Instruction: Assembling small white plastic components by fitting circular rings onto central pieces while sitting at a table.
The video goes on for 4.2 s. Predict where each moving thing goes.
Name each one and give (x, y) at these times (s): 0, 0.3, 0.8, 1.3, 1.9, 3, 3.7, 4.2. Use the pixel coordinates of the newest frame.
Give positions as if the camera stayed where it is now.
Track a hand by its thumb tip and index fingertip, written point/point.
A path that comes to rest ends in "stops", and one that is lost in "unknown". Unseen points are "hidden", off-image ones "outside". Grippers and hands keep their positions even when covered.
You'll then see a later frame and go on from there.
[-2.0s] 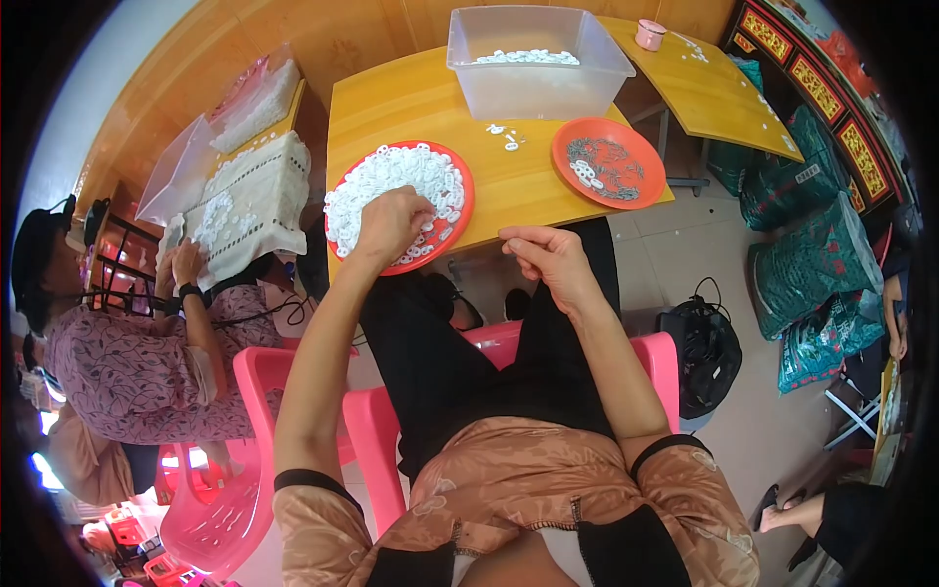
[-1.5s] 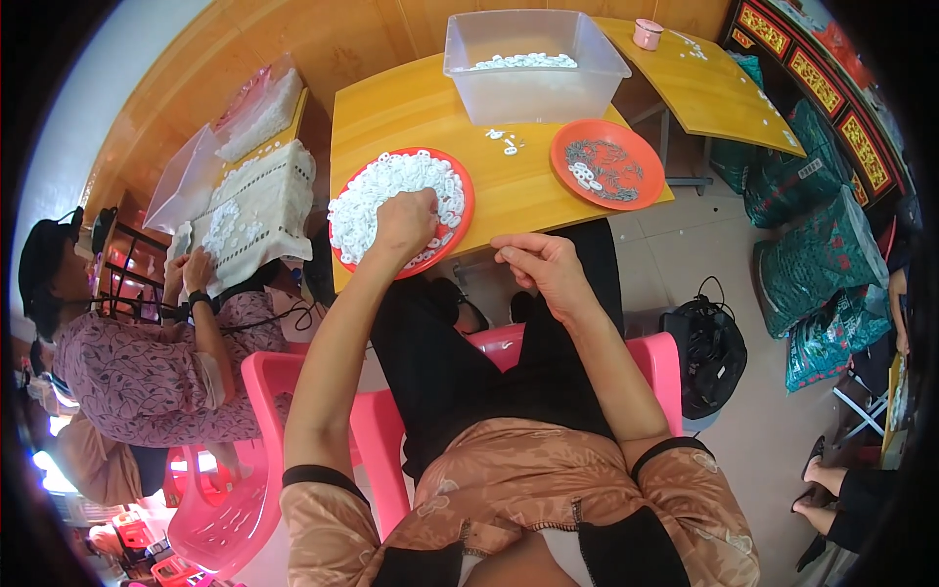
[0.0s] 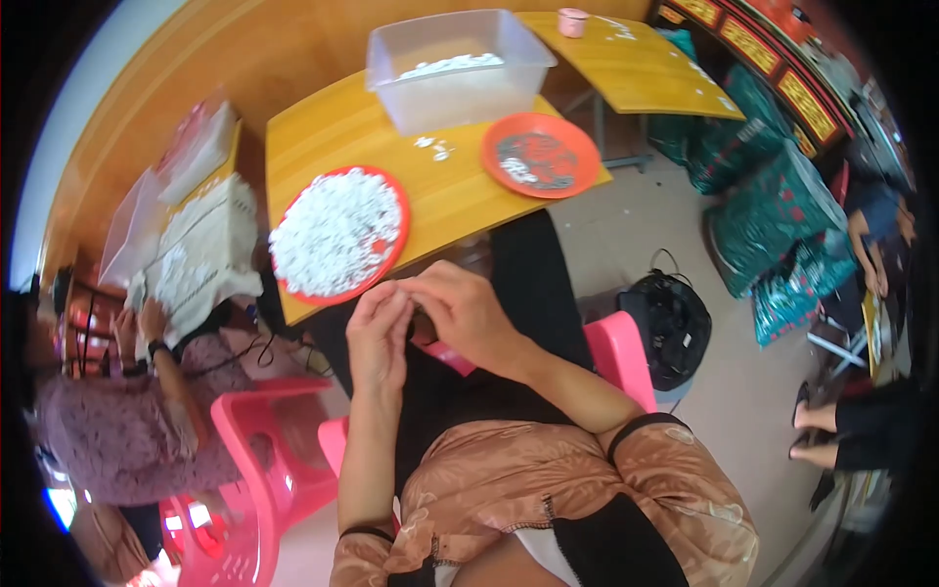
small white plastic centre piece: hidden (404, 289) (411, 296) (403, 293) (407, 295) (410, 293) (382, 293) (374, 294)
tiny metal spring: hidden hidden hidden (408, 291) (409, 293) (415, 295) (388, 289) (381, 290)
left hand: (400, 296)/(393, 283) (401, 295)/(391, 279) (419, 300)/(413, 285) (404, 295)/(401, 278) (408, 298)/(404, 282) (411, 296)/(408, 287) (382, 293)/(380, 285) (373, 296)/(372, 287)
right hand: (426, 295)/(411, 286) (420, 295)/(411, 284) (429, 289)/(415, 281) (427, 288)/(410, 264) (425, 288)/(417, 264) (429, 288)/(429, 284) (400, 232)/(403, 226) (375, 231)/(384, 225)

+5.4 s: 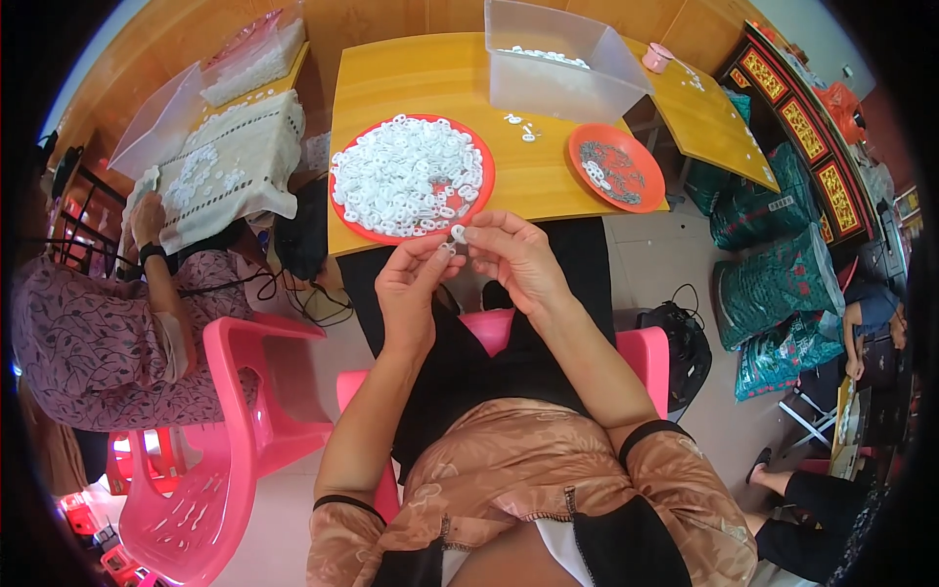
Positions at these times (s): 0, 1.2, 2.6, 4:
white oval plastic ring: (459, 233) (455, 258) (449, 266) hidden
left hand: (447, 252)/(447, 238) (464, 272)/(471, 237) (443, 266)/(465, 239) (426, 245)/(436, 236)
right hand: (478, 232)/(479, 222) (479, 255)/(505, 241) (454, 281)/(467, 265) (474, 162)/(479, 161)

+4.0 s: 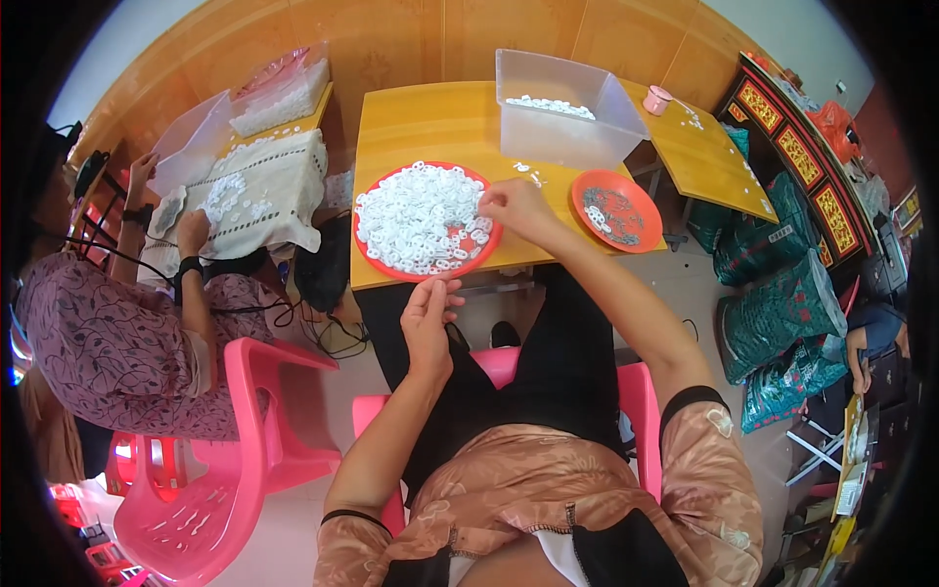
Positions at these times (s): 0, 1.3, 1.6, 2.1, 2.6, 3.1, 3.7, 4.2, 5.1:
small white plastic centre piece: hidden hidden hidden hidden (488, 262) (509, 288) (505, 284) stops
tiny metal spring: hidden hidden hidden hidden (515, 267) (522, 288) (520, 285) (524, 286) (511, 283)
left hand: (442, 283)/(451, 275) (441, 269)/(447, 264) (458, 236)/(451, 233) (455, 237)/(444, 237) (491, 266)/(491, 249) (511, 291)/(512, 275) (506, 287)/(507, 271) (510, 292)/(509, 273) (507, 287)/(501, 266)
right hand: (487, 208)/(491, 206) (464, 224)/(470, 214) (509, 257)/(507, 251) (514, 284)/(508, 274) (534, 284)/(530, 268) (538, 293)/(536, 267) (536, 289)/(537, 265) (537, 289)/(540, 265) (544, 285)/(545, 272)

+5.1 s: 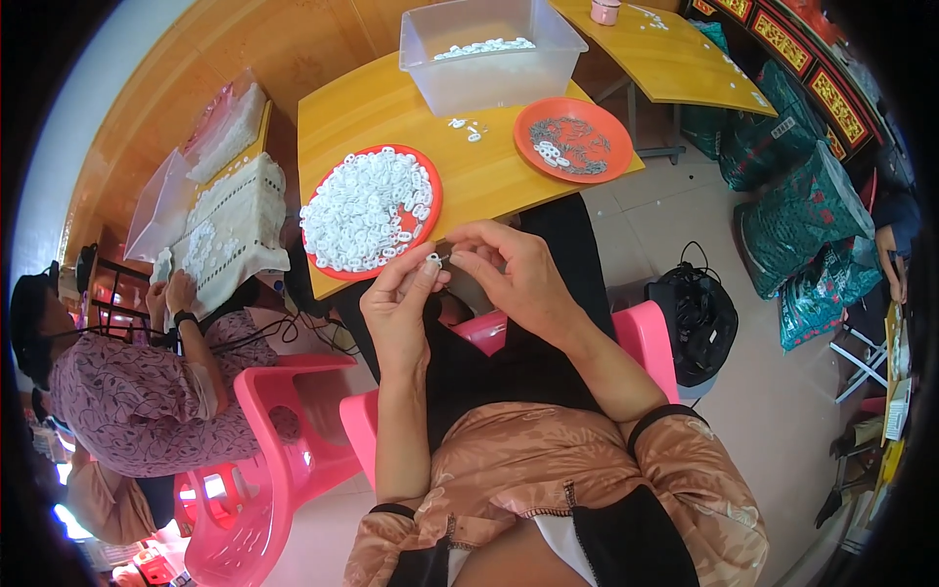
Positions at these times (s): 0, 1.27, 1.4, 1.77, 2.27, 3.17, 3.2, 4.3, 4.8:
small white plastic centre piece: (433, 260) (357, 256) (352, 254) (358, 256) (429, 256) (444, 265) (444, 265) hidden hidden
left hand: (437, 265)/(429, 243) (355, 261)/(351, 248) (352, 263)/(348, 248) (362, 260)/(358, 246) (430, 261)/(426, 247) (445, 273)/(439, 255) (445, 275)/(440, 256) (435, 265)/(441, 243) (433, 264)/(442, 238)
right hand: (468, 255)/(467, 240) (412, 201)/(427, 194) (409, 207)/(425, 197) (408, 216)/(408, 211) (462, 244)/(445, 233) (463, 257)/(455, 244) (464, 259)/(456, 246) (452, 263)/(453, 283) (443, 279)/(453, 251)

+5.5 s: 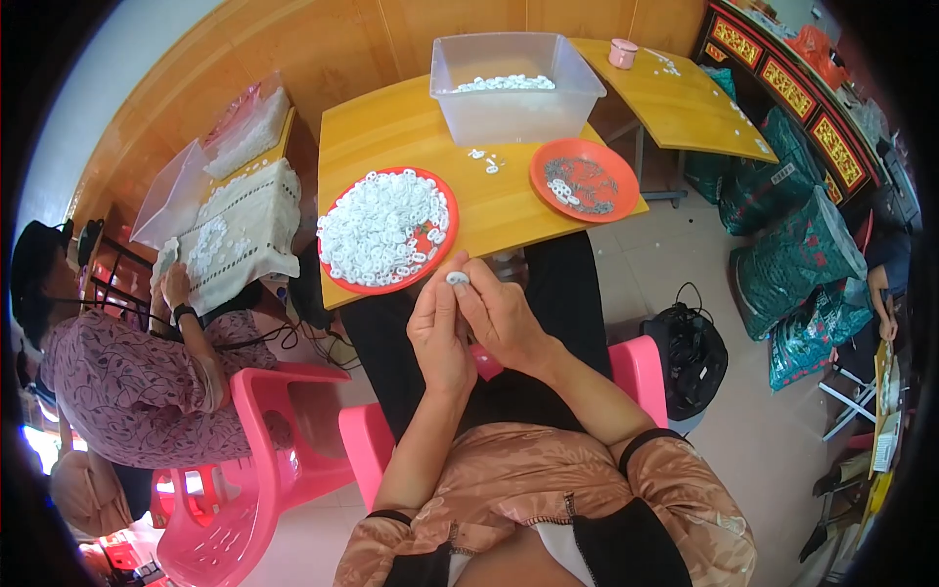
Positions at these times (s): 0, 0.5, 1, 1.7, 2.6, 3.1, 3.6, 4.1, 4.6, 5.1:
white oval plastic ring: (458, 277) (480, 216) hidden hidden hidden hidden hidden hidden hidden hidden
tiny metal spring: hidden hidden hidden hidden hidden hidden hidden hidden (434, 251) (452, 243)
left hand: (445, 282)/(457, 258) (327, 447)/(357, 459) (329, 499)/(353, 523) (316, 581)/outside (249, 451)/(299, 447) (357, 274)/(369, 277) (417, 258)/(416, 246) (412, 263)/(424, 263) (417, 274)/(423, 272) (368, 270)/(360, 249)
right hand: (459, 294)/(465, 278) (485, 221)/(497, 244) (474, 354)/(479, 353) (496, 372)/(500, 371) (436, 236)/(447, 232) (422, 232)/(430, 231) (424, 247)/(428, 238) (432, 249)/(425, 241) (443, 243)/(438, 239) (462, 237)/(459, 235)

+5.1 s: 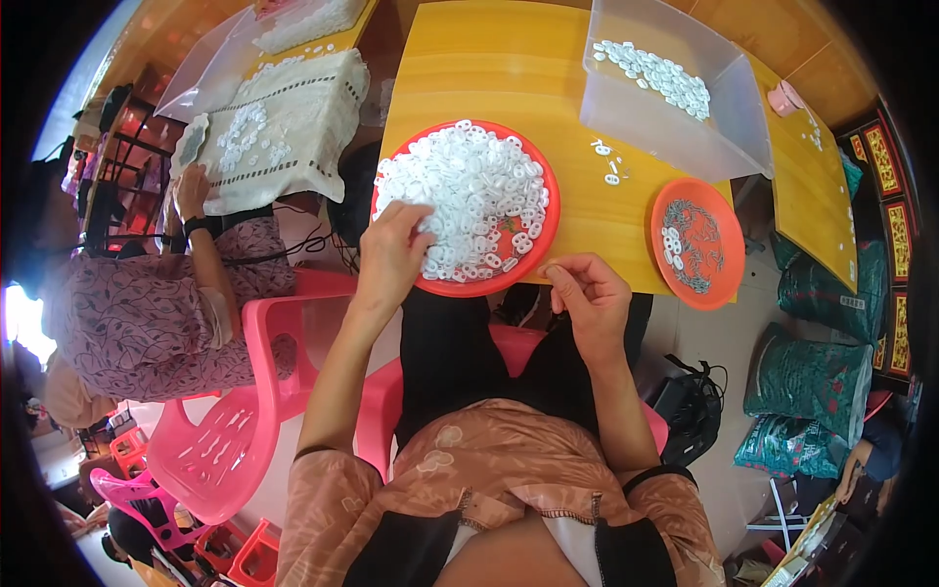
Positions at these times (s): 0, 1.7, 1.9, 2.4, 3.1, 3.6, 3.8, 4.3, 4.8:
small white plastic centre piece: hidden hidden hidden (511, 259) (496, 267) (492, 270) (490, 267) (495, 269) (499, 277)
tiny metal spring: (543, 271) (535, 274) (536, 271) (524, 258) (507, 271) (503, 276) (503, 271) (505, 273) (508, 279)
left hand: (430, 239)/(428, 213) (493, 233)/(490, 225) (503, 233)/(500, 224) (510, 261)/(518, 242) (493, 274)/(501, 246) (489, 277)/(498, 252) (485, 274)/(493, 251) (490, 276)/(500, 254) (496, 282)/(501, 268)
right hand: (558, 271)/(555, 264) (547, 279)/(544, 267) (548, 275)/(545, 263) (541, 264)/(536, 247) (518, 281)/(517, 253) (516, 279)/(522, 251) (520, 279)/(526, 251) (519, 280)/(523, 252) (520, 283)/(537, 266)

